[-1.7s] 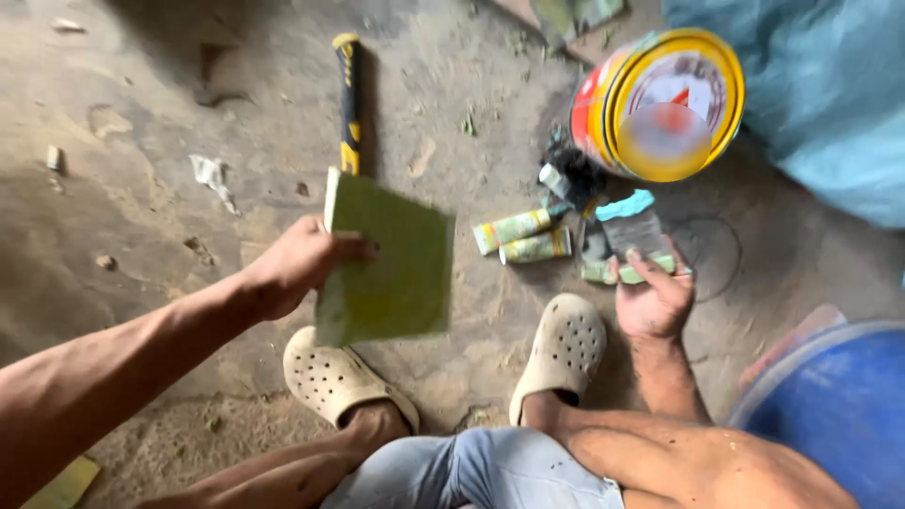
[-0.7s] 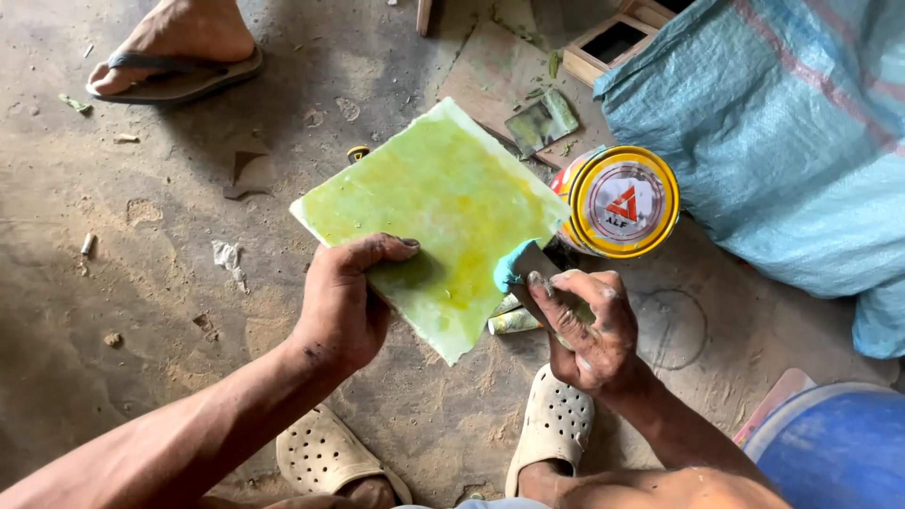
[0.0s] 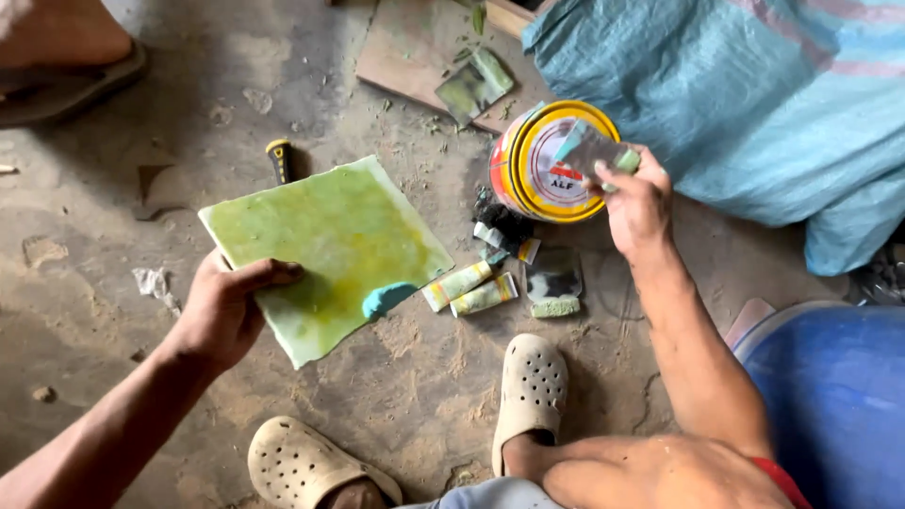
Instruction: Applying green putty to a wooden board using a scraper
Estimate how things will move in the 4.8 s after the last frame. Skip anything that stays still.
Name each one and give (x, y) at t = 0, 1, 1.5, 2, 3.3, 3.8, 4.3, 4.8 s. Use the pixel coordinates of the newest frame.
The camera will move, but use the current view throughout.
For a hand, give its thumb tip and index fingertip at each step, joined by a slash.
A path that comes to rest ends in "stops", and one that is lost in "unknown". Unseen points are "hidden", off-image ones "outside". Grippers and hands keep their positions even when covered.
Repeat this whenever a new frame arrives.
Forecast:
green square mixing board: (325, 254) (387, 298) (442, 289) (428, 292) (411, 310) stops
putty scraper with green-stained handle: (594, 154) (561, 160) stops
white tube with orange stripe: (505, 242) (505, 242) (505, 242) (600, 267) (458, 298) (430, 304) (438, 298) (493, 278)
left hand: (292, 274)/(281, 244) (355, 339)/(351, 329) (416, 315)/(418, 322) (398, 314)/(380, 309) (340, 329)/(363, 359) (343, 304)/(358, 327) (343, 303)/(358, 325) (358, 311)/(375, 320)
right hand: (598, 163)/(615, 148) (523, 268)/(518, 251) (518, 249)/(522, 226) (611, 268)/(625, 255) (471, 315)/(462, 299) (429, 302)/(421, 293) (436, 294)/(432, 286) (499, 276)/(484, 271)

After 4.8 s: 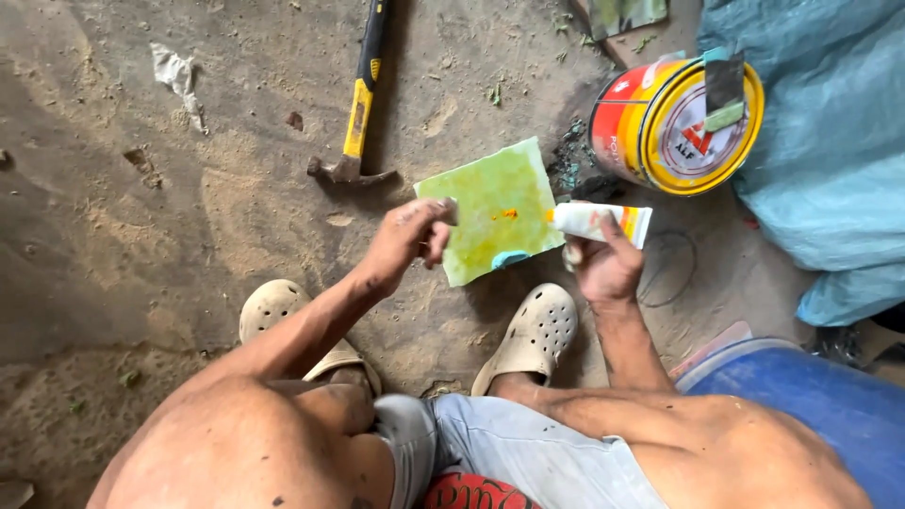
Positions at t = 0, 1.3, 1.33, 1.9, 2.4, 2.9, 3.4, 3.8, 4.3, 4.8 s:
white tube with orange stripe: (601, 222) (539, 237) (538, 236) (542, 277) (545, 268) (563, 273) (551, 273) (551, 275) (566, 257) (669, 271)
left hand: (446, 206)/(456, 222) (494, 307)/(534, 288) (494, 303)/(535, 285) (485, 257)/(481, 205) (492, 310)/(527, 289) (511, 293)/(515, 263) (509, 294)/(504, 261) (501, 297)/(513, 251) (491, 296)/(491, 254) (450, 246)/(444, 270)
right hand: (599, 222)/(579, 211) (529, 231)/(506, 216) (530, 231)/(508, 216) (531, 255)/(530, 221) (546, 237)/(516, 214) (552, 241)/(530, 212) (544, 242)/(524, 212) (541, 244)/(521, 215) (564, 247)/(553, 217) (673, 270)/(672, 280)

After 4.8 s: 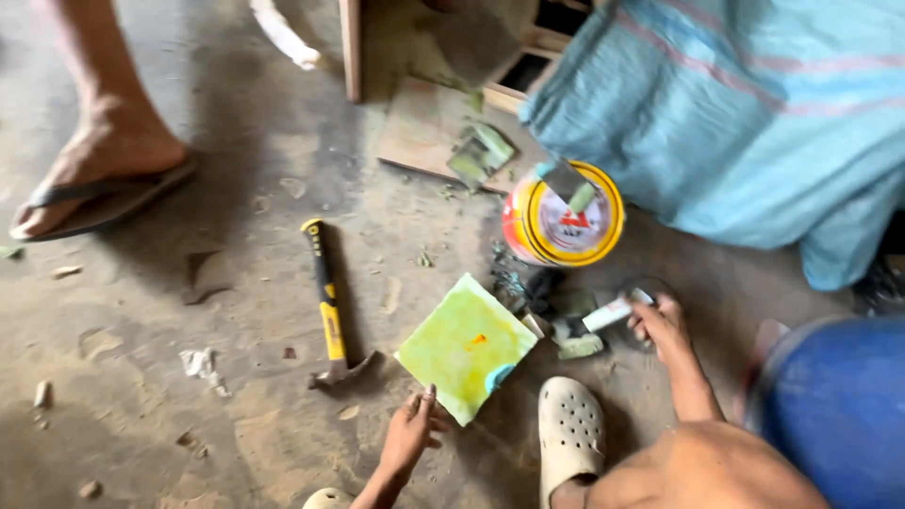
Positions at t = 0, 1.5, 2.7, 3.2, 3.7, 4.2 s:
green square mixing board: (465, 348) (323, 307) (315, 331) (312, 327) (319, 332) (333, 330)
putty scraper with green-stained handle: (567, 184) (483, 268) (428, 301) (418, 293) (437, 304) (446, 326)
white tube with orange stripe: (617, 311) (515, 328) stops
left hand: (430, 390)/(441, 413) (419, 365)/(420, 354) (419, 363)/(414, 347) (417, 368)/(410, 355) (413, 365)/(407, 356) (408, 369)/(404, 365)
right hand: (635, 303)/(643, 311) (485, 270)/(452, 267) (447, 312)/(430, 310) (445, 313)/(424, 311) (467, 324)/(441, 321) (471, 332)/(441, 331)

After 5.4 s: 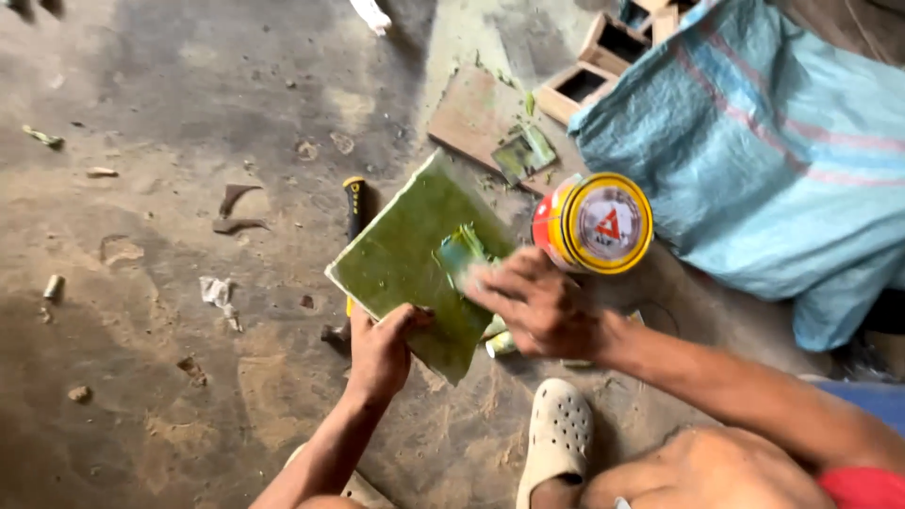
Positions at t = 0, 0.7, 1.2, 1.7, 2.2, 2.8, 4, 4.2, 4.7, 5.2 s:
green square mixing board: (421, 266) (428, 239) (423, 256) (438, 254) (408, 251) (407, 258) (413, 239) (410, 240) (407, 247) (405, 245)
putty scraper with green-stained handle: (467, 269) (492, 224) (473, 279) (501, 262) (484, 291) (466, 278) (497, 227) (483, 247) (475, 271) (471, 302)
left hand: (432, 319)/(426, 320) (439, 325)/(437, 344) (431, 320)/(433, 318) (446, 333)/(450, 333) (424, 303)/(411, 291) (408, 302)/(395, 301) (431, 307)/(435, 307) (436, 310)/(446, 312) (423, 315)/(423, 313) (423, 307)/(427, 306)
right hand: (500, 294)/(464, 288) (489, 229)/(468, 211) (487, 289)/(469, 295) (495, 262)/(476, 258) (492, 299)/(478, 295) (511, 305)/(473, 295) (503, 236)/(479, 223) (480, 250)/(460, 239) (482, 281)/(471, 285) (481, 303)/(447, 300)

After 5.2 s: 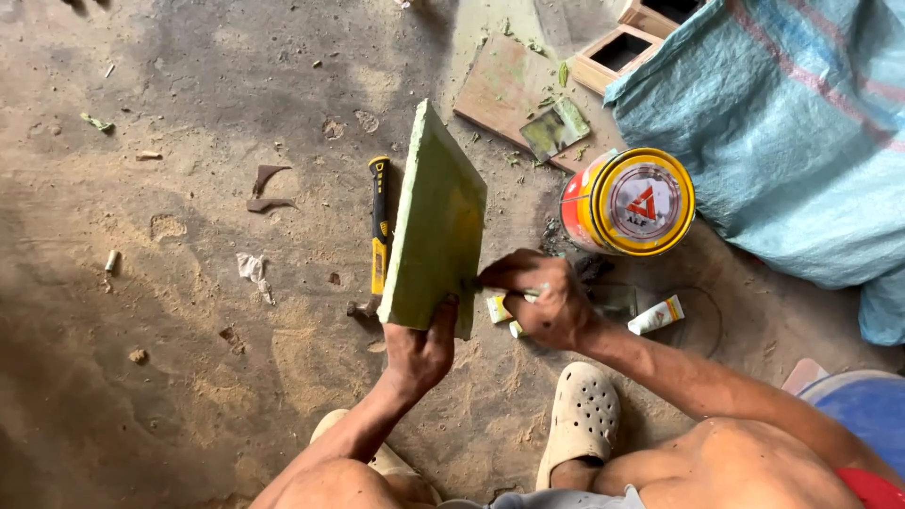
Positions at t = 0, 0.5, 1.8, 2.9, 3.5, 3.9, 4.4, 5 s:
green square mixing board: (436, 226) (414, 234) (412, 215) (411, 211) (476, 231) (433, 224) (394, 229) (404, 234)
putty scraper with green-stained handle: (501, 287) (496, 262) (546, 256) (532, 215) (508, 253) (495, 266) (496, 296) (465, 254)
left hand: (451, 290)/(455, 290) (412, 271)/(392, 277) (399, 263)/(397, 266) (415, 284)/(407, 270) (470, 298)/(456, 238) (450, 295)/(455, 293) (406, 284)/(395, 273) (395, 281)/(378, 275)
right hand: (511, 289)/(476, 284) (518, 275)/(491, 271) (557, 276)/(539, 242) (545, 220)/(508, 201) (493, 265)/(502, 271) (491, 264)/(480, 251) (504, 296)/(492, 300) (498, 286)/(464, 274)

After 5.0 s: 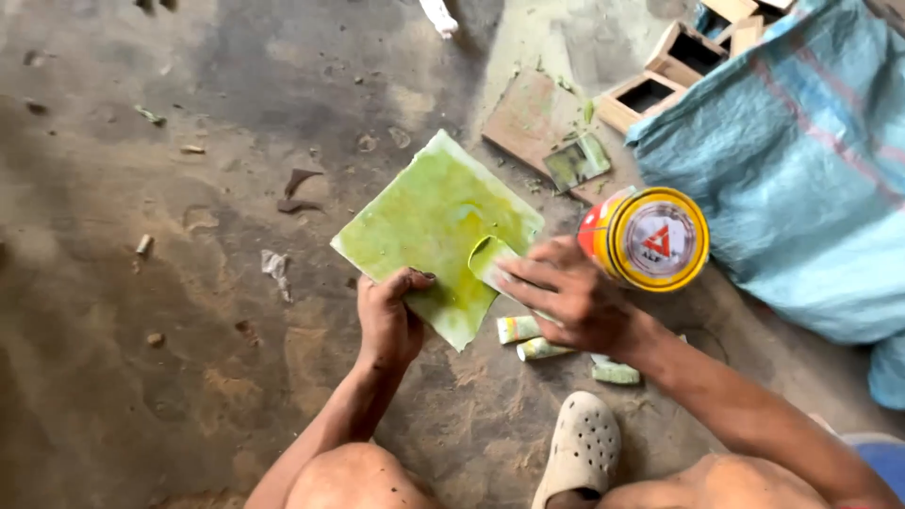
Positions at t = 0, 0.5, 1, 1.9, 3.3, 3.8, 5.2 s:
green square mixing board: (438, 238) (359, 93) outside (508, 81) outside (502, 72) (553, 94)
putty scraper with green-stained handle: (499, 264) (612, 78) outside (619, 141) (709, 190) (637, 160) (643, 146)
left hand: (425, 282)/(409, 275) (326, 134)/(324, 109) outside (460, 100)/(467, 89) outside (464, 91)/(474, 87) (520, 109)/(510, 101)
right hand: (527, 299)/(496, 283) (654, 104)/(619, 97) (768, 66)/(803, 4) (645, 186)/(651, 134) (725, 248)/(766, 165) (662, 216)/(680, 156) (674, 193)/(688, 123)

